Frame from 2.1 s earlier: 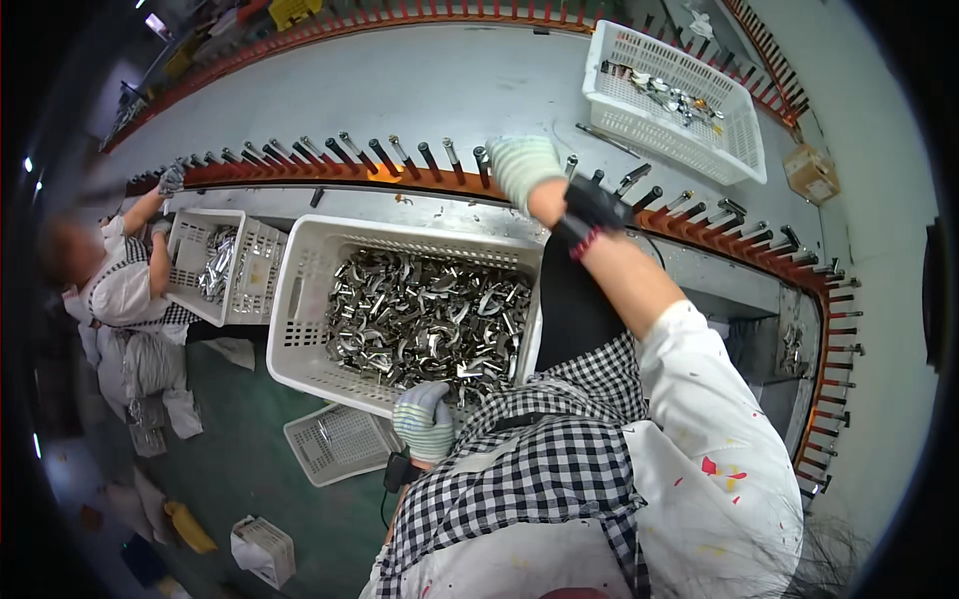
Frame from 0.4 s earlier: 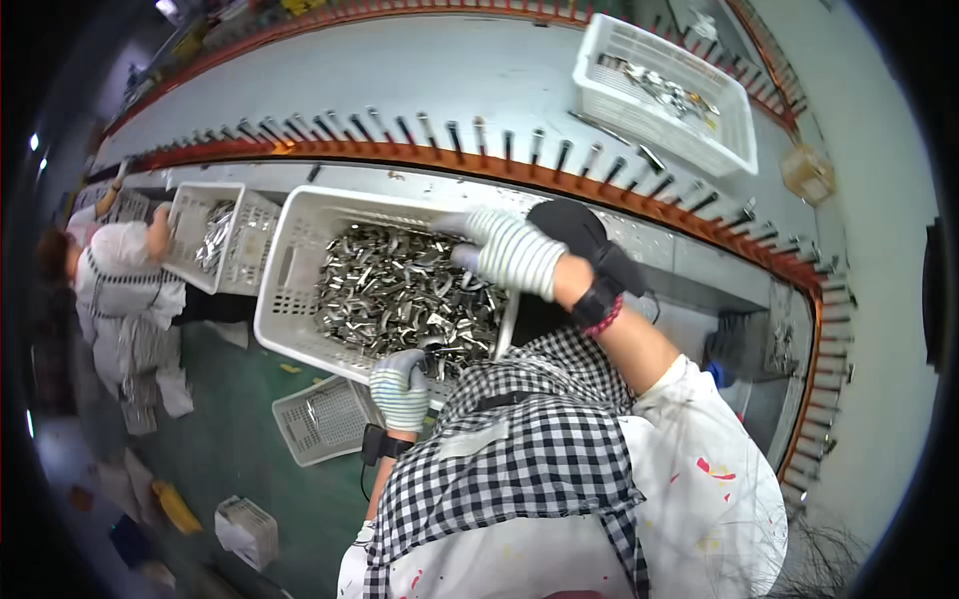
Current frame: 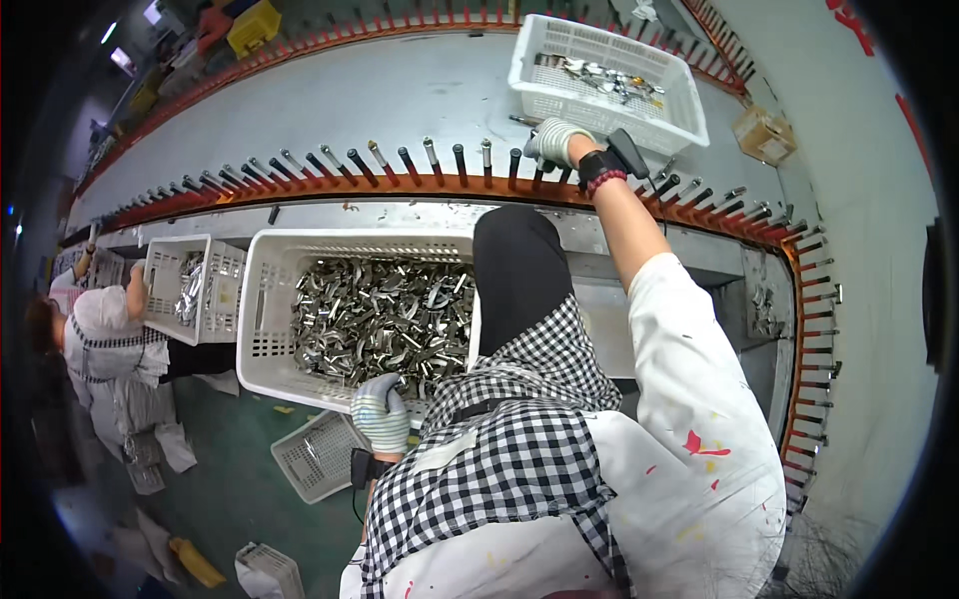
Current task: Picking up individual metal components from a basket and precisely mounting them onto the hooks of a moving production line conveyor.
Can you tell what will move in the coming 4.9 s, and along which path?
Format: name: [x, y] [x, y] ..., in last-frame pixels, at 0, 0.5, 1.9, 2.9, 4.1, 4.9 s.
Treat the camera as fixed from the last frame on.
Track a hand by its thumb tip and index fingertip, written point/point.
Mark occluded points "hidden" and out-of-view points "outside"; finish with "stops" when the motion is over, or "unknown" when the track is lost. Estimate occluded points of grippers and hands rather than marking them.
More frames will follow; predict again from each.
left hand: [394, 385]/[396, 373] [385, 389]/[386, 377] [403, 387]/[405, 374] [409, 383]/[410, 370] [397, 384]/[394, 371] [376, 392]/[374, 378]
right hand: [539, 150]/[549, 153] [661, 165]/[641, 155] [428, 286]/[398, 252] [605, 149]/[581, 142] [560, 141]/[550, 128] [589, 131]/[587, 129]

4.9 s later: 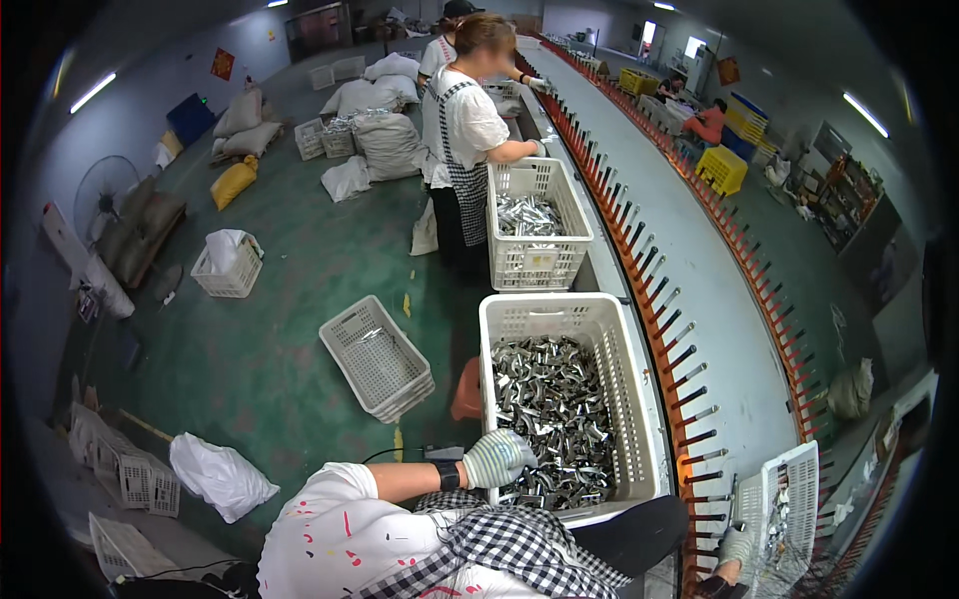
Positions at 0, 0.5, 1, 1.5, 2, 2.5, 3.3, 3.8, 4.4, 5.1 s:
left hand: [518, 467]/[530, 463] [519, 474]/[527, 472] [519, 475]/[531, 475] [523, 476]/[532, 476] [517, 474]/[527, 472] [415, 312]/[415, 293] [531, 480]/[540, 476] [532, 480]/[543, 474] [525, 476]/[538, 474] [520, 470]/[531, 469]
right hand: [732, 527]/[732, 524] [639, 486]/[654, 459] [711, 524]/[714, 522] [731, 560]/[721, 561] [722, 517]/[726, 509] [654, 466]/[669, 442] [701, 477]/[720, 456] [733, 511]/[742, 498] [708, 508]/[719, 498] [703, 513]/[704, 511]

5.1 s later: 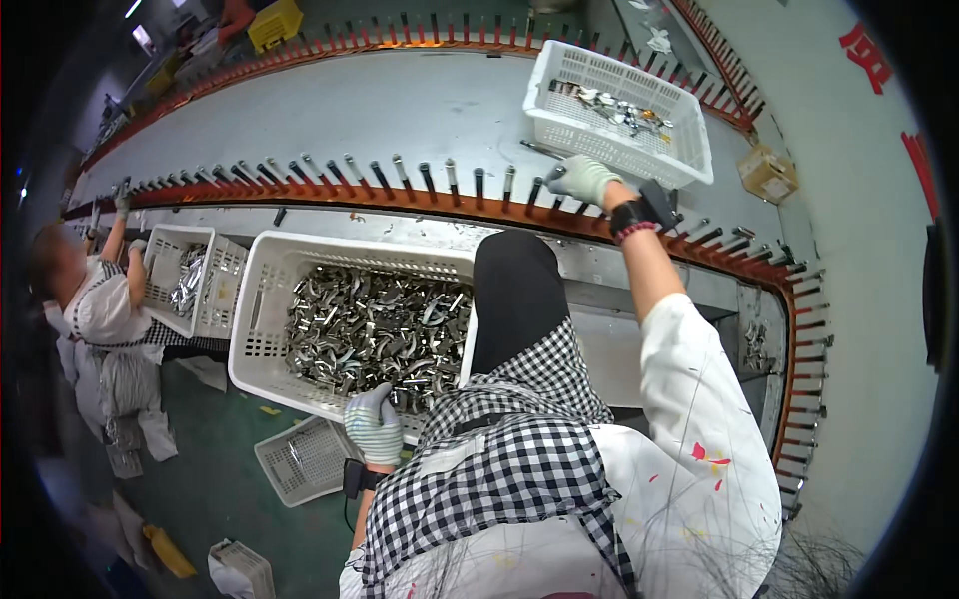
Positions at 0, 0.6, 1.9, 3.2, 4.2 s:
curved chrome handle piece: hidden hidden hidden [417, 357] [442, 170]
left hand: [384, 401]/[386, 389] [383, 402]/[386, 388] [451, 390]/[438, 373] [398, 356]/[388, 343] [350, 170]/[350, 160]
right hand: [551, 186]/[553, 184] [609, 172]/[616, 173] [452, 388]/[429, 358] [447, 342]/[447, 299] [437, 342]/[442, 323]

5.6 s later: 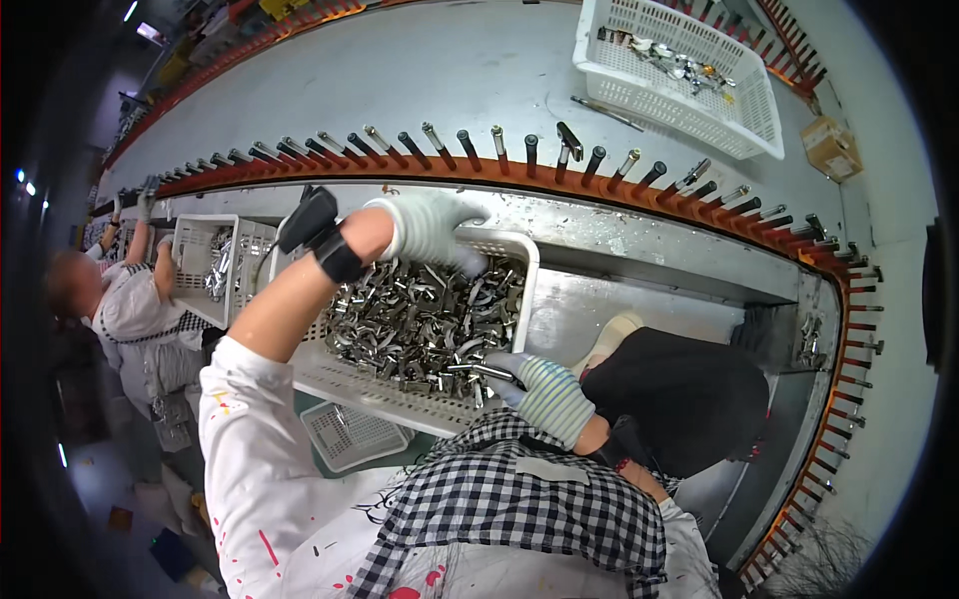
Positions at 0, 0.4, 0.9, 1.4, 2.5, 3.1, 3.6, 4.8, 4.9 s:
curved chrome handle piece: [484, 371] [489, 372] [488, 369] [485, 380] [477, 396] [484, 413] [472, 407] [462, 412] [461, 413]
curved chrome handle piece: hidden hidden [584, 143] [460, 233] [546, 175] [546, 175] [546, 175] hidden hidden
curved chrome handle piece: hidden hidden hidden hidden [446, 300] [442, 348] [379, 130] [664, 163] [664, 163]
left hand: [474, 264]/[481, 209] [523, 142]/[525, 141] [585, 157]/[569, 147] [491, 245]/[469, 207] [458, 336]/[457, 287] [447, 379]/[433, 353] [374, 138]/[371, 129] [548, 161]/[545, 127] [537, 160]/[531, 136]
right hand: [491, 382]/[491, 359] [493, 384]/[488, 359] [486, 382]/[485, 359] [483, 392]/[481, 370] [483, 407]/[477, 386] [473, 429]/[465, 394] [463, 422]/[457, 390] [467, 425]/[462, 400] [468, 426]/[463, 401]

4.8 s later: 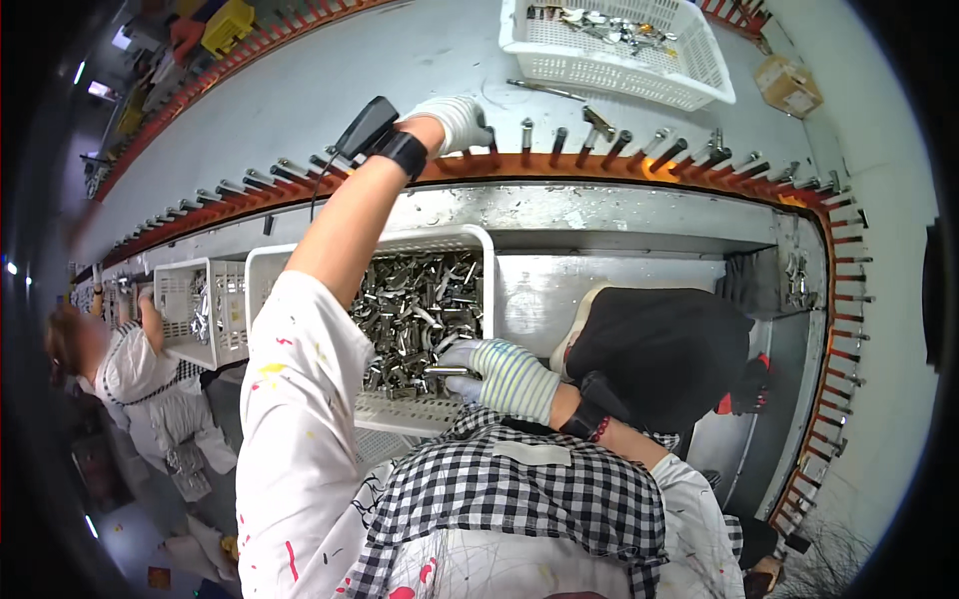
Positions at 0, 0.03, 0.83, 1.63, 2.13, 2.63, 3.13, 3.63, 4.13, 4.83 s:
curved chrome handle piece: [448, 371] [448, 373] [450, 388] hidden hidden hidden [702, 125] [693, 137] hidden hidden
curved chrome handle piece: hidden hidden hidden hidden hidden hidden [458, 294] [445, 351] hidden hidden
left hand: [495, 139]/[490, 115] [487, 141]/[480, 124] [487, 284]/[485, 262] [534, 175]/[537, 169] [570, 103]/[555, 97] [530, 193]/[535, 181] [475, 303]/[455, 273] [463, 355]/[447, 322] [481, 407]/[481, 393] [488, 388]/[489, 369]
right hand: [453, 383]/[447, 362] [455, 383]/[449, 362] [456, 399]/[452, 378] [761, 297]/[751, 292] [804, 291]/[799, 288] [707, 188]/[699, 174] [695, 136]/[689, 107] [698, 141]/[690, 119] [455, 310]/[416, 244] [475, 287]/[478, 283]

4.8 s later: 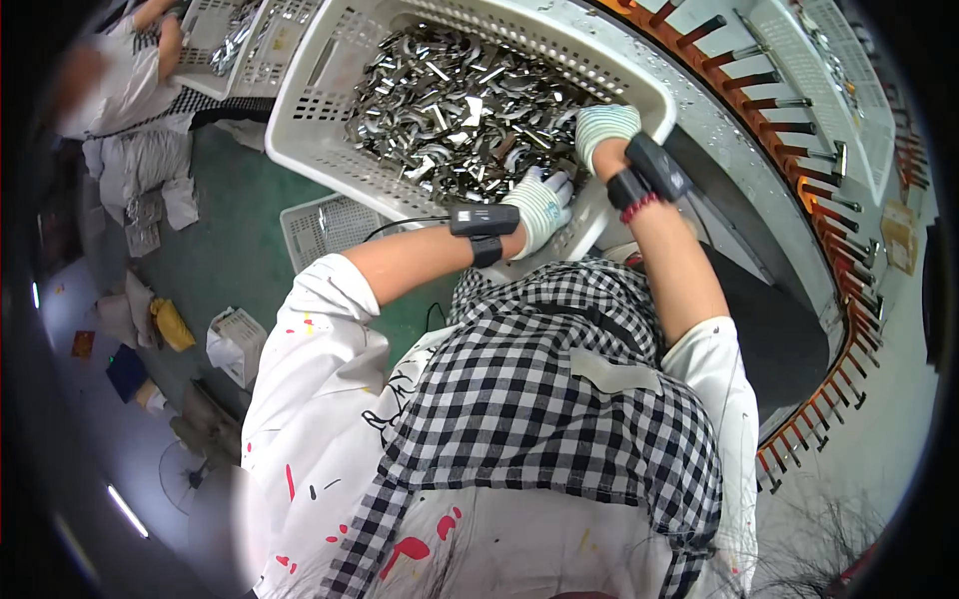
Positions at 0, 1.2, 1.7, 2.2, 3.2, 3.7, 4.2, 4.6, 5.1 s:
curved chrome handle piece: hidden [619, 147] [662, 176] [643, 167] hidden hidden hidden hidden hidden
left hand: [548, 227]/[558, 209] [514, 178]/[545, 164] [423, 123]/[448, 90] outside [587, 67]/[607, 52] outside [778, 76]/[770, 52] outside [723, 10]/outside
right hand: [589, 128]/[590, 127] [618, 155]/[610, 134] [653, 189]/[665, 164] [638, 181]/[648, 155] [522, 229]/[521, 204] [516, 238]/[510, 215] [516, 237]/[510, 219] [520, 232]/[513, 212] [511, 235]/[504, 213]

